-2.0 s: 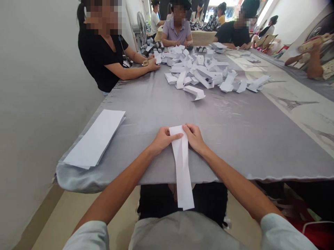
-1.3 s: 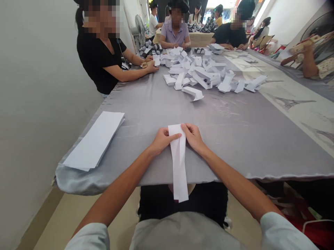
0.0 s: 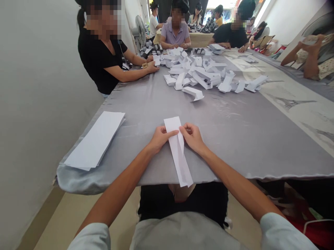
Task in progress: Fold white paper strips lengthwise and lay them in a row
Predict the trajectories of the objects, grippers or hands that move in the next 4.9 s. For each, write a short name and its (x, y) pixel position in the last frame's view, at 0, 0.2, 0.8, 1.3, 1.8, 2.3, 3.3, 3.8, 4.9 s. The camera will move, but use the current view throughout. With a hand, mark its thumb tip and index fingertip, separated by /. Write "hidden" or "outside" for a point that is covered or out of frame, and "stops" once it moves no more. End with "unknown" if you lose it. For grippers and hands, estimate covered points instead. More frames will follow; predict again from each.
white paper strip: (177, 149) (178, 154) (175, 147) (176, 147) (178, 152) (178, 153) (177, 142) (178, 151) (174, 137)
left hand: (179, 131)/(178, 130) (180, 133)/(180, 132) (177, 129)/(176, 128) (178, 130)/(177, 130) (181, 136)/(180, 134) (182, 137)/(181, 135) (178, 130)/(177, 130) (183, 139)/(182, 137) (176, 127)/(173, 127)

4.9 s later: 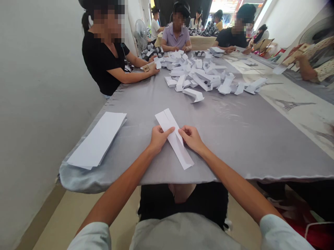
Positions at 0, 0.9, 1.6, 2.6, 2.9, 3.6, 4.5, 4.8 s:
left hand: (176, 127)/(173, 128) (174, 128)/(171, 128) (170, 127)/(167, 127) (177, 128)/(171, 123) (179, 131)/(175, 127) (177, 129)/(173, 126) (181, 137)/(180, 135) (183, 140)/(182, 138)
right hand: (178, 130)/(182, 136) (177, 138)/(175, 127) (188, 138)/(178, 129) (177, 131)/(180, 137) (180, 131)/(182, 137) (176, 132)/(179, 138) (180, 128)/(185, 136) (183, 125)/(185, 134)

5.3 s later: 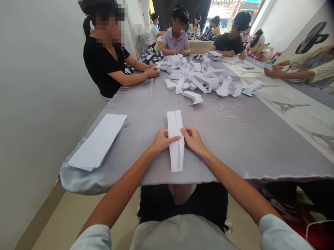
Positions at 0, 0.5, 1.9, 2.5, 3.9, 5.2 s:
white paper strip: (176, 140) (172, 133) (171, 131) (171, 131) (169, 129) (169, 127)
left hand: (182, 138)/(180, 135) (177, 130)/(174, 129) (177, 130)/(175, 130) (179, 133)/(177, 131) (177, 130)/(175, 130) (179, 133)/(177, 131)
right hand: (180, 128)/(184, 136) (176, 133)/(180, 140) (178, 131)/(181, 138) stops

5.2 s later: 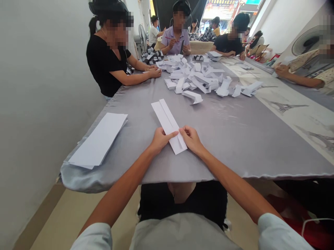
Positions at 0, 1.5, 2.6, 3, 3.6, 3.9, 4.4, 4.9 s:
white paper strip: (170, 126) (170, 125) (165, 119) (167, 121) (159, 115) (160, 115) (161, 115) (157, 116)

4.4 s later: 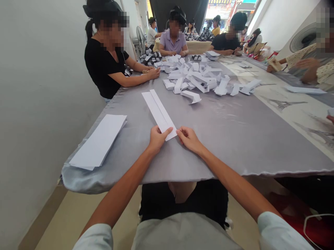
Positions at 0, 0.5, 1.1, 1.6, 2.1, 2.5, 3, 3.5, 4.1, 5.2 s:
white paper strip: (159, 115) (156, 116) (158, 114) (161, 115) (166, 118) (165, 121) (167, 122) (166, 130) (168, 135) (172, 144)
left hand: (174, 127)/(171, 128) (176, 130)/(173, 127) (175, 128)/(171, 127) (175, 128)/(170, 126) (177, 132)/(172, 128) (176, 131)/(171, 127) (176, 130)/(170, 126) (176, 130)/(170, 127) (176, 130)/(170, 128) (170, 124)/(165, 124)
right hand: (176, 130)/(180, 136) (175, 131)/(180, 137) (174, 132)/(179, 137) (175, 133)/(177, 138) (176, 135)/(179, 139) (174, 134)/(177, 138) (174, 134)/(178, 139) (174, 136)/(180, 141) (174, 135)/(178, 139) (177, 138)/(181, 142)

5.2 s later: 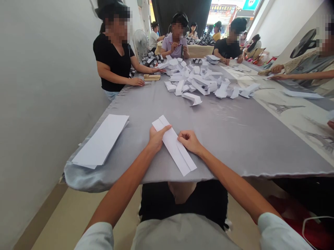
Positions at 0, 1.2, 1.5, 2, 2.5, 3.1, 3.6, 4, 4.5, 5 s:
white paper strip: (173, 144) (174, 142) (173, 138) (182, 137) (197, 114) (190, 104) (186, 122) (186, 140) (176, 137) (172, 131)
left hand: (172, 125)/(166, 125) (159, 118)/(151, 118) (178, 132)/(173, 126) (187, 132)/(183, 126) (179, 117)/(177, 110) (172, 93)/(167, 92) (177, 94)/(172, 96) (191, 116)/(188, 112) (184, 115)/(183, 110) (173, 107)/(173, 100)
right hand: (178, 139)/(182, 142) (178, 135)/(182, 140) (178, 130)/(181, 135) (184, 125)/(183, 129) (202, 116)/(204, 119) (200, 125)/(200, 118) (192, 123)/(191, 123) (193, 116)/(187, 120) (182, 113)/(178, 118) (175, 109)/(173, 113)

